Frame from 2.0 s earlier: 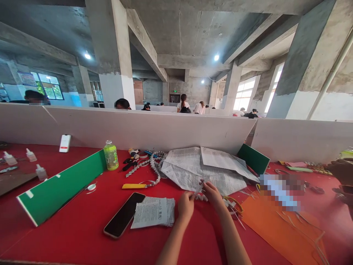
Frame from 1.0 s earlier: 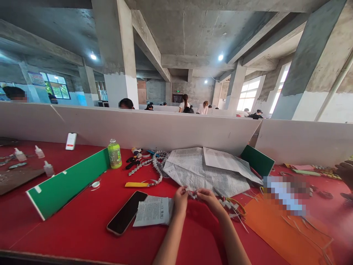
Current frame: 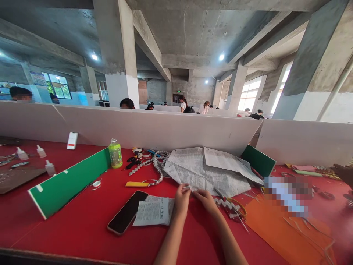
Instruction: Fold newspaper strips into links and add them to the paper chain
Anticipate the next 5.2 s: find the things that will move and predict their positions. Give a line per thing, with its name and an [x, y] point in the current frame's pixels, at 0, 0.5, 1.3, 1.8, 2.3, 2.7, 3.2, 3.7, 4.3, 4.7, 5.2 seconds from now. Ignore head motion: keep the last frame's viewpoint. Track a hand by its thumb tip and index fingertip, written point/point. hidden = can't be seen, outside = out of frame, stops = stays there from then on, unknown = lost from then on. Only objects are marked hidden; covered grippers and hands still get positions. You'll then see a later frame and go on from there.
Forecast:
folded newspaper strip: [190, 189] [193, 189] [194, 189] [194, 188] [194, 188] [194, 188] [197, 188] [189, 189] [188, 190] [191, 188] [191, 180]
left hand: [191, 188]/[189, 185] [193, 188]/[192, 186] [194, 188]/[194, 187] [193, 188]/[194, 188] [194, 187]/[195, 188] [194, 187]/[194, 187] [196, 187]/[197, 188] [187, 183]/[187, 184] [188, 184]/[188, 185] [189, 182]/[189, 184] [186, 178]/[186, 178]
right hand: [193, 191]/[194, 199] [193, 191]/[196, 199] [194, 189]/[197, 197] [194, 190]/[197, 197] [195, 189]/[195, 196] [195, 189]/[194, 196] [196, 188]/[196, 194] [192, 194]/[192, 196] [190, 198]/[190, 199] [193, 192]/[195, 194] [194, 183]/[198, 180]

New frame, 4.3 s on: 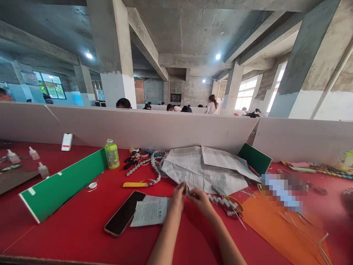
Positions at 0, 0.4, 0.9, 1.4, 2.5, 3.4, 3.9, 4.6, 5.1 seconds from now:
folded newspaper strip: [186, 189] [189, 187] [189, 180] [189, 183] [188, 180] [191, 192] [192, 194] stops
left hand: [186, 183]/[186, 185] [187, 182]/[187, 183] [184, 177]/[183, 178] [184, 179]/[184, 180] [190, 181]/[187, 177] [193, 191]/[193, 186] [194, 192]/[193, 186] [194, 188]/[195, 184] [197, 190]/[197, 185]
right hand: [188, 197]/[189, 198] [191, 191]/[193, 193] [192, 182]/[195, 180] [192, 185]/[193, 184] [192, 185]/[191, 187] [194, 187]/[194, 189] [194, 187]/[193, 185] [195, 183]/[191, 184] [195, 182]/[194, 182]

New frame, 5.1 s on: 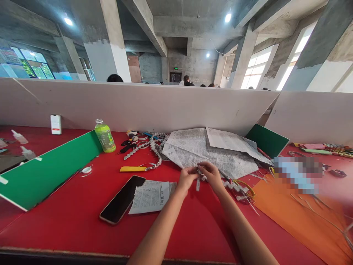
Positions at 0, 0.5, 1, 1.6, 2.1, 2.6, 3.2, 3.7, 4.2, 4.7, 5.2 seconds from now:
folded newspaper strip: [198, 180] [199, 179] [197, 180] [192, 166] [190, 168] [192, 170] [183, 164] [189, 165] [190, 165] [190, 165] [191, 169]
left hand: [202, 175]/[202, 169] [201, 172]/[202, 169] [201, 173]/[201, 171] [191, 165]/[188, 165] [190, 165]/[187, 166] [193, 167]/[189, 166] [190, 166]/[185, 162] [193, 166]/[189, 161] [193, 166]/[190, 161] [194, 167]/[191, 161] [192, 167]/[192, 167]
right hand: [200, 166]/[198, 166] [199, 166]/[198, 165] [199, 167]/[200, 171] [193, 176]/[188, 175] [192, 173]/[190, 175] [193, 172]/[192, 177] [196, 168]/[195, 168] [191, 174]/[193, 179] [193, 171]/[197, 182] stops

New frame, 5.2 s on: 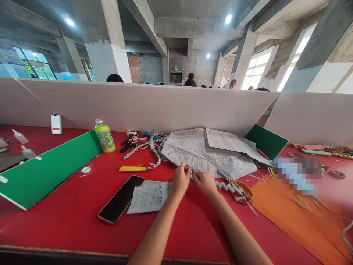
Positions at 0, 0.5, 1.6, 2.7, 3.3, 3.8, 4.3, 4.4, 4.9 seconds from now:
zigzag newspaper chain: [223, 185] [223, 185] [223, 185] [223, 185] [223, 185] [223, 185] [223, 185] [223, 185] [199, 170]
folded newspaper strip: [189, 169] [191, 171] [197, 171] [195, 170] [194, 171] [195, 171] [203, 166] [207, 166] [217, 161]
left hand: [190, 168]/[190, 168] [193, 168]/[193, 171] [197, 173]/[199, 171] [195, 171]/[198, 169] [195, 172]/[196, 171] [194, 172]/[195, 170] [200, 176]/[198, 165] [200, 181]/[202, 173] [192, 171]/[192, 166]
right hand: [194, 173]/[197, 183] [195, 171]/[196, 183] [198, 170]/[200, 173] [198, 168]/[199, 171] [196, 170]/[199, 171] [195, 172]/[198, 173] [206, 165]/[208, 167] [208, 164]/[210, 166] [218, 161]/[218, 163]

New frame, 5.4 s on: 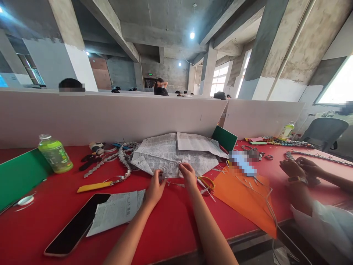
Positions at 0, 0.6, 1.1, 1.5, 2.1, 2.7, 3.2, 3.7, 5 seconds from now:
zigzag newspaper chain: [163, 177] [182, 185] [170, 199] [165, 205] [158, 215] [159, 214] [161, 212] [169, 211] [172, 209]
folded newspaper strip: [180, 165] [174, 170] [163, 178] [166, 177] [167, 174] [168, 174] [169, 173] [167, 173] [165, 174]
left hand: [166, 177]/[163, 173] [160, 171]/[170, 172] [157, 175]/[157, 175] [158, 176]/[158, 171] [167, 175]/[168, 175] [166, 174]/[168, 175] [166, 175]/[170, 176] [168, 177]/[166, 173] [167, 176]/[165, 173]
right hand: [181, 165]/[182, 165] [176, 171]/[177, 171] [166, 182]/[167, 181] [168, 176]/[170, 176] [170, 173]/[172, 174] [172, 171]/[174, 172] [172, 171]/[174, 172] [171, 172]/[173, 172] [167, 175]/[167, 175]

